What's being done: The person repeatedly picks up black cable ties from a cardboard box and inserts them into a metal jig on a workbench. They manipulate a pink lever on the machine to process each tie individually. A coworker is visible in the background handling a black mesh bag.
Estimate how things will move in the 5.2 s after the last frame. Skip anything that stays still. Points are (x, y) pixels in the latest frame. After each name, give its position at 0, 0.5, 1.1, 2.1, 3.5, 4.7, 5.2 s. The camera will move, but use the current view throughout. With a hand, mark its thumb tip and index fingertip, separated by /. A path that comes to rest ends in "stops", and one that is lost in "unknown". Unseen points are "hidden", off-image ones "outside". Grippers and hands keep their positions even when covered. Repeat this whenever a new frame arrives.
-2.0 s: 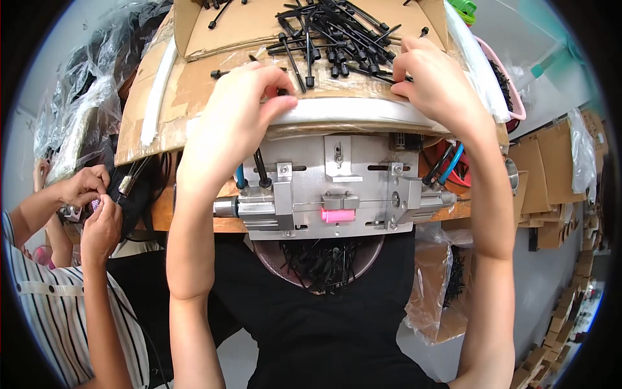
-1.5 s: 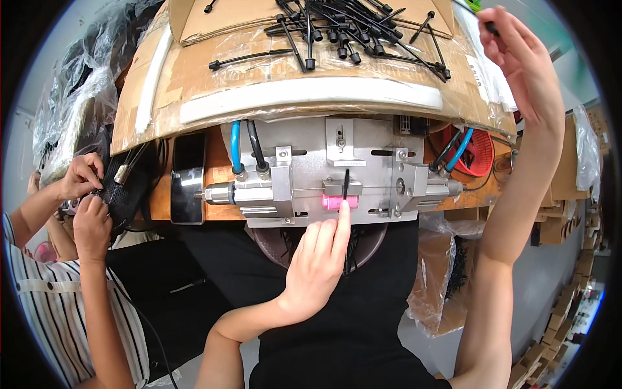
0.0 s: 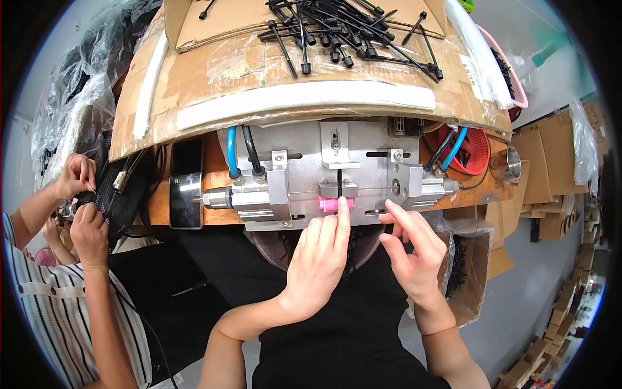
black cable tie: (340, 193) (338, 211) hidden hidden hidden hidden hidden
black cable tie: (303, 44) (305, 48) (286, 61) (346, 205) hidden hidden hidden
black cable tie: hidden hidden outside (370, 197) hidden hidden hidden
black cable tie: hidden hidden (250, 54) (250, 54) (249, 49) (340, 209) hidden
black cable tie: hidden hidden hidden hidden (373, 30) (387, 181) (340, 201)
black cable tie: hidden hidden hidden hidden hidden (286, 49) (261, 82)
left hand: (332, 240)/(342, 197) (294, 50)/(304, 28) (280, 99)/(283, 81) (236, 127)/(243, 108) (269, 75)/(262, 60) (315, 190)/(339, 148) (245, 78)/(257, 72)
right hand: (373, 237)/(386, 201) (343, 42)/(347, 34) outside (358, 241)/(370, 207) (375, 27)/(375, 20) (368, 234)/(385, 198) (334, 241)/(338, 206)

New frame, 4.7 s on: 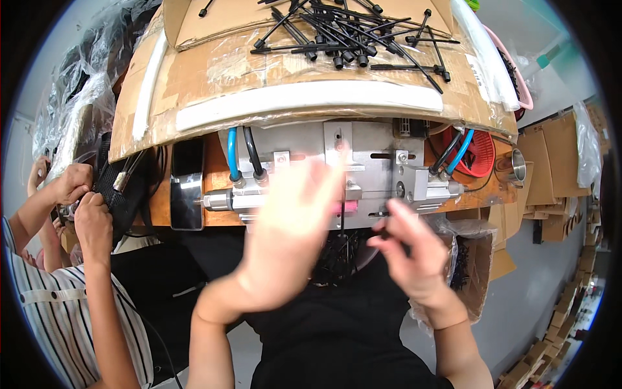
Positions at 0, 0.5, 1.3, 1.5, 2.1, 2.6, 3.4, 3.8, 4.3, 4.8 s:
black cable tie: (392, 185) (343, 203) hidden hidden hidden hidden hidden hidden hidden hidden
black cable tie: (287, 47) (260, 81) (345, 198) (345, 194) hidden hidden hidden hidden hidden hidden
black cable tie: hidden hidden (481, 5) (525, 82) (339, 203) hidden hidden hidden hidden hidden
black cable tie: (278, 25) (278, 25) (278, 25) (278, 25) (273, 22) (339, 201) hidden hidden hidden hidden
black cable tie: (406, 67) (406, 67) (406, 67) (406, 67) (406, 67) (400, 60) (400, 169) (338, 204) hidden hidden
black cable tie: hidden (285, 36) (285, 36) (285, 36) (285, 36) (285, 36) (290, 40) (228, 43) (340, 197) (344, 203)
left hand: (317, 193)/(342, 150) (244, 77)/(256, 70) (342, 248)/(346, 210) (336, 240)/(344, 202) (247, 51)/(253, 29) (334, 249)/(341, 212) (299, 60)/(297, 36) (223, 91)/(226, 77) (330, 249)/(341, 206) (318, 119)/(323, 87)
right hand: (371, 238)/(389, 202) (336, 244)/(340, 209) outside (534, 132)/(529, 106) (335, 243)/(340, 207) (435, 51)/(426, 36) (374, 236)/(386, 220) (336, 239)/(335, 209) (366, 240)/(388, 201) (433, 116)/(440, 104)

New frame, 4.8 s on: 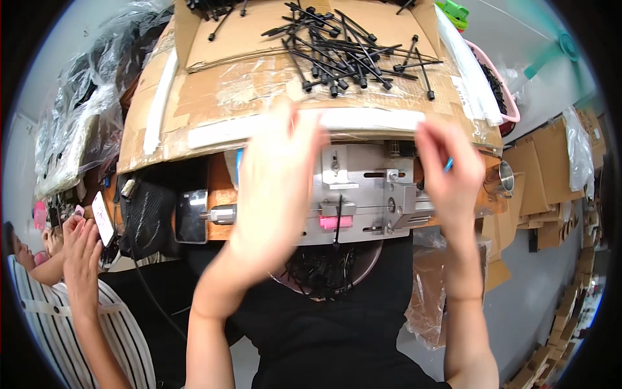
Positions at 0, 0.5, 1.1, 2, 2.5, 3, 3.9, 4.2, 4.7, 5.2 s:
black cable tie: (295, 64) (268, 80) (232, 106) (337, 212) hidden hidden hidden hidden hidden hidden
black cable tie: hidden (387, 68) (446, 33) (431, 104) (443, 86) hidden hidden hidden hidden hidden
black cable tie: hidden hidden hidden hidden hidden (281, 74) (335, 211) (336, 212) hidden hidden
black cable tie: hidden hidden hidden hidden hidden (388, 96) (494, 91) (498, 131) (335, 219) hidden
black cable tie: hidden hidden hidden hidden hidden hidden hidden hidden (292, 76) (304, 96)
left hand: (314, 144)/(318, 116) (265, 91)/(260, 83) (233, 168)/(234, 131) (335, 260)/(340, 217) (363, 91)/(363, 79) (290, 80)/(301, 70) (325, 257)/(336, 219) (331, 258)/(337, 219) (281, 81)/(290, 66) (282, 131)/(280, 113)
right hand: (417, 138)/(423, 126) (396, 75)/(399, 66) (450, 55)/(442, 48) (415, 132)/(423, 123) (450, 91)/(456, 87) (472, 46)/(474, 40) (519, 127)/(502, 93) (474, 182)/(485, 162) (332, 258)/(332, 222) (374, 89)/(371, 78)

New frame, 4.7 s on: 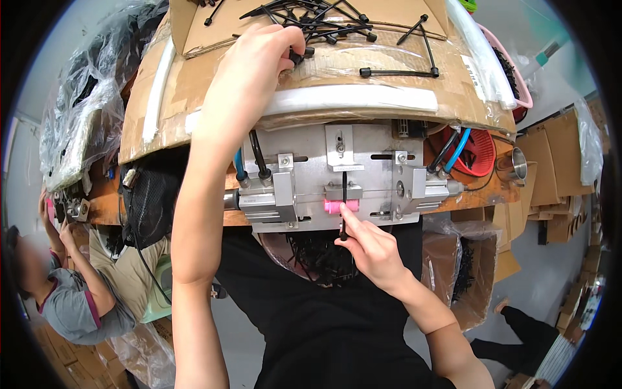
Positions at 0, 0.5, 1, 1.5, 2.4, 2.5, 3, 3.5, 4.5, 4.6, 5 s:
black cable tie: (296, 55) (308, 73) (337, 196) (342, 195) hidden hidden hidden hidden hidden hidden hidden
black cable tie: (397, 73) (390, 70) (476, 40) (397, 192) hidden hidden hidden hidden hidden hidden hidden
left hand: (286, 60)/(295, 45) (286, 109)/(283, 91) (333, 248)/(341, 206) (338, 246)/(344, 201) (280, 59)/(281, 42) (260, 66)/(268, 49) (288, 56)/(287, 48) (263, 76)/(262, 71) (279, 59)/(281, 47) (285, 46)/(287, 34) (205, 48)/(205, 44)
right hand: (340, 242)/(341, 204) (382, 68)/(379, 57) (506, 78)/(484, 50) (380, 227)/(389, 203) (330, 38)/(323, 21) (351, 51)/(348, 37) (412, 44)/(405, 36) (316, 35)/(316, 33) (362, 10)/(355, 3) (361, 13)/(355, 5) (280, 60)/(283, 51)

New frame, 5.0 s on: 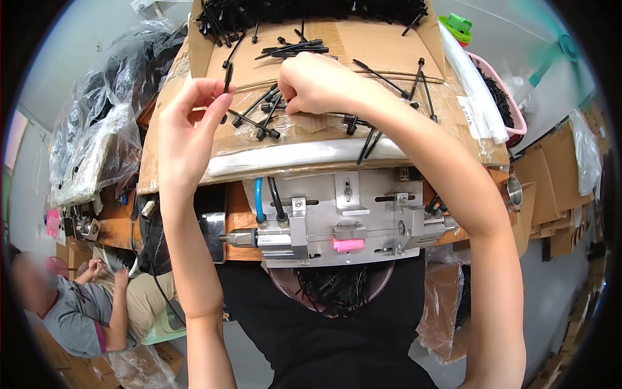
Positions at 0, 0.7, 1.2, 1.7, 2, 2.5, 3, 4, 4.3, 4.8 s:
black cable tie: hidden (262, 125) (252, 139) (293, 195) (351, 230) hidden hidden hidden hidden hidden
black cable tie: (290, 105) (458, 55) hidden hidden hidden hidden hidden hidden hidden hidden
black cable tie: hidden hidden hidden hidden (500, 102) (407, 233) (353, 241) hidden hidden hidden
black cable tie: hidden hidden (259, 115) (259, 115) (259, 115) (259, 115) (280, 106) (349, 233) (347, 235) hidden
black cable tie: (384, 125) (384, 125) (384, 125) (384, 125) (384, 125) (384, 125) (384, 125) (482, 118) (459, 187) (350, 240)
left hand: (227, 96)/(226, 91) (254, 137)/(248, 128) (221, 173)/(232, 156) (294, 254)/(295, 205) (347, 273)/(352, 238) (341, 260)/(349, 220) (292, 106)/(274, 98) (343, 276)/(354, 241) (339, 280)/(353, 243) (233, 134)/(239, 111)
right hand: (293, 108)/(295, 99) (473, 59)/(476, 55) (474, 78)/(469, 66) (469, 80)/(461, 70) (514, 140)/(509, 115) (391, 263)/(409, 232) (348, 275)/(353, 241) (489, 141)/(485, 117) (423, 232)/(436, 217) (347, 273)/(348, 242)

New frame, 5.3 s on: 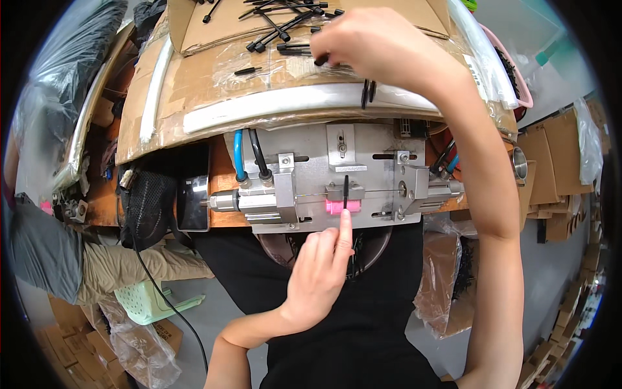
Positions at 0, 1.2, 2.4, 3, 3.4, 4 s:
black cable tie: (324, 57) (343, 203) hidden hidden hidden hidden
black cable tie: hidden (258, 71) (344, 194) hidden hidden hidden
black cable tie: (372, 89) (372, 89) (510, 110) (344, 205) (347, 199) hidden
black cable tie: hidden (241, 48) (241, 48) (186, 88) (193, 88) (327, 194)
black cable tie: (364, 93) (364, 93) (364, 93) (364, 93) (364, 93) (420, 10)
left hand: (344, 247)/(346, 211) (266, 102)/(263, 95) (342, 241)/(348, 205) (178, 70)/(184, 57) (172, 94)/(180, 81) (336, 250)/(333, 207)
right hand: (336, 53)/(328, 48) (411, 93)/(402, 79) (498, 149)/(505, 127) (342, 244)/(345, 208) (350, 241)/(345, 206) (424, 30)/(416, 7)

